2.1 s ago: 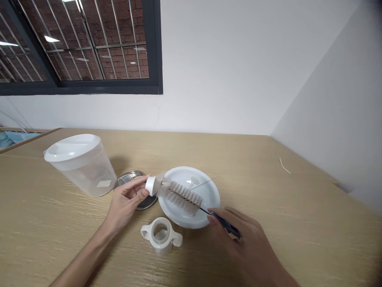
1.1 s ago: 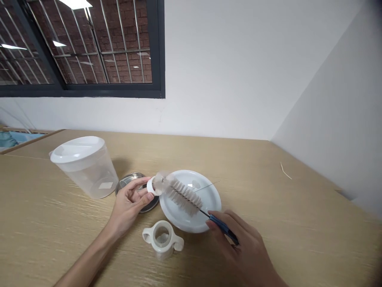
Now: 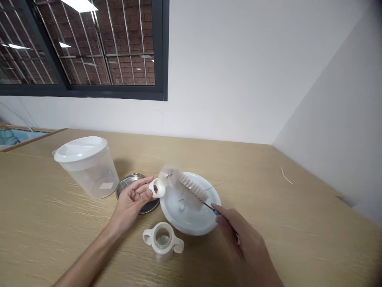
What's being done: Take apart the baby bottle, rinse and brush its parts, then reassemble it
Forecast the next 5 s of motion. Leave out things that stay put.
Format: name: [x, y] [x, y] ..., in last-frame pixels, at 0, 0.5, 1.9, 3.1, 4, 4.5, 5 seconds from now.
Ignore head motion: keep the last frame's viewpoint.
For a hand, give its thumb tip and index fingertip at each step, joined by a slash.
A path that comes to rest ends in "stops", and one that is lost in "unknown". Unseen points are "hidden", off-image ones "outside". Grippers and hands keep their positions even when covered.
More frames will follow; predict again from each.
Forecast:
white bottle collar ring: [157, 188] [156, 188] [157, 187] [158, 190] [155, 186] [148, 183] [152, 187]
left hand: [153, 189]/[153, 178] [153, 188]/[151, 177] [155, 190]/[151, 176] [155, 193]/[152, 178] [153, 189]/[148, 174] [147, 182]/[148, 180] [152, 192]/[154, 177]

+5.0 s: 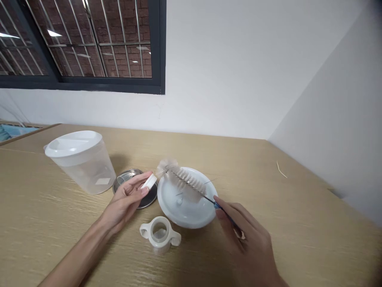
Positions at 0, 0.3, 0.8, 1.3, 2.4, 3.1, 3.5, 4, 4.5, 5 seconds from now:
white bottle collar ring: [149, 183] [149, 185] [149, 186] [128, 169] [141, 191] [140, 193] [143, 197] stops
blue-handled bottle brush: [201, 194] [196, 200] [198, 195] [205, 189] [219, 184] [234, 193] [223, 199] [229, 200] stops
thin wire straw brush: [205, 184] [205, 184] [205, 184] [205, 184] [205, 184] [205, 184] [205, 184] [205, 184] [222, 182] [234, 196]
clear bottle nipple with straw: [181, 196] [181, 196] [181, 196] [181, 196] [181, 196] [181, 196] [181, 196] [181, 196] [195, 189] [194, 184]
left hand: [149, 187]/[151, 173] [150, 191]/[152, 174] [153, 197]/[153, 179] [133, 174]/[131, 164] [142, 195]/[144, 184] [142, 192]/[141, 183] [139, 179]/[134, 190] [194, 175]/[184, 178] [203, 186]/[191, 183] [202, 180]/[192, 180]
right hand: [222, 214]/[214, 200] [218, 217]/[209, 200] [220, 215]/[212, 200] [224, 210]/[217, 197] [236, 204]/[231, 193] [240, 205]/[239, 209] [238, 206]/[238, 212] [215, 174]/[220, 177] [219, 172]/[222, 172] [221, 168]/[228, 172]

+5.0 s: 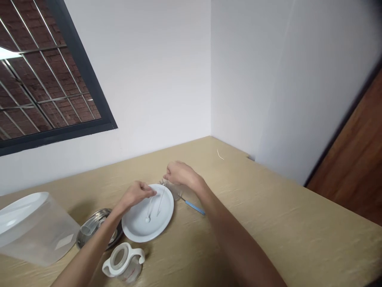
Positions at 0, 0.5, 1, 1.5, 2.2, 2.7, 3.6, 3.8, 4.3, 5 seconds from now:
thin wire straw brush: [162, 197] [141, 169] [138, 187] [128, 196] [123, 199] [134, 195] [135, 187] [135, 182] [128, 184] [113, 183]
clear bottle nipple with straw: [153, 199] [135, 208] [133, 211] [131, 214] [130, 208] [134, 191] [140, 196] stops
left hand: [157, 193]/[151, 196] [136, 212]/[132, 200] [134, 216]/[129, 204] [133, 218]/[129, 207] [132, 212]/[129, 201] [135, 193]/[133, 184] [142, 198]/[144, 189] [143, 199]/[144, 189] stops
right hand: [163, 177]/[170, 178] [158, 150]/[164, 159] [153, 161]/[159, 169] [141, 172]/[148, 180] [116, 187]/[121, 191] [128, 179]/[131, 184] [134, 170]/[137, 178] [136, 165]/[139, 172] [138, 162]/[141, 169] [148, 146]/[150, 155]

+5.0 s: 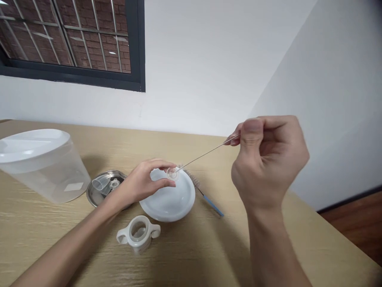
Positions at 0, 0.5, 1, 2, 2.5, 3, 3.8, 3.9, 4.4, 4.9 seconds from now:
thin wire straw brush: [203, 155] [191, 161] [178, 162] [191, 158] [220, 150] [211, 154] [178, 162] [168, 177] [188, 160] [221, 154]
left hand: [177, 183]/[177, 170] [179, 181]/[180, 168] [177, 173]/[176, 160] [176, 182]/[176, 167] [171, 185]/[170, 169] [175, 187]/[173, 169] [177, 178]/[172, 159] [177, 178]/[171, 159] [176, 187]/[171, 173] [176, 188]/[174, 173]
right hand: [253, 119]/[247, 133] [207, 136]/[207, 146] [182, 144]/[184, 153] [208, 132]/[206, 144] [284, 111]/[275, 126] [259, 118]/[253, 134] [181, 147]/[182, 155] [175, 152]/[176, 159] [202, 136]/[200, 147] [276, 114]/[270, 132]

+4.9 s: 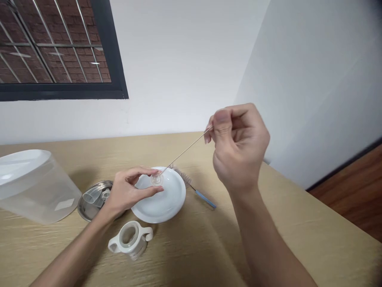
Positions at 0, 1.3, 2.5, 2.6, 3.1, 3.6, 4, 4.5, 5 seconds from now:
thin wire straw brush: [186, 151] [159, 169] [182, 156] [180, 157] [162, 166] [159, 170] [166, 164] [165, 163] [175, 156]
right hand: [221, 108]/[220, 125] [157, 149]/[160, 158] [202, 119]/[205, 134] [200, 120]/[203, 135] [162, 144]/[167, 154] [157, 149]/[161, 158] [177, 133]/[179, 146] [194, 127]/[192, 141] [216, 117]/[216, 130]

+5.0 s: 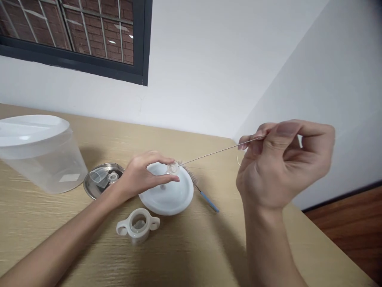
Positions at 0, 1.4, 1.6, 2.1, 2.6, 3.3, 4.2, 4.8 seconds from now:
thin wire straw brush: [214, 152] [194, 161] [228, 156] [219, 157] [211, 160] [178, 175] [202, 158] [199, 160]
clear bottle nipple with straw: [173, 169] [174, 175] [174, 178] [180, 177] [179, 173] [176, 168] [178, 170] [181, 171]
left hand: [177, 179]/[175, 165] [180, 184]/[176, 172] [177, 185]/[175, 175] [183, 188]/[181, 173] [184, 182]/[180, 169] [183, 174]/[175, 161] [180, 179]/[179, 163] [184, 180]/[181, 166]
right hand: [286, 120]/[280, 135] [224, 133]/[223, 144] [300, 119]/[296, 140] [262, 124]/[261, 142] [242, 129]/[241, 144] [180, 148]/[180, 157] [221, 136]/[217, 147] [243, 130]/[237, 140]

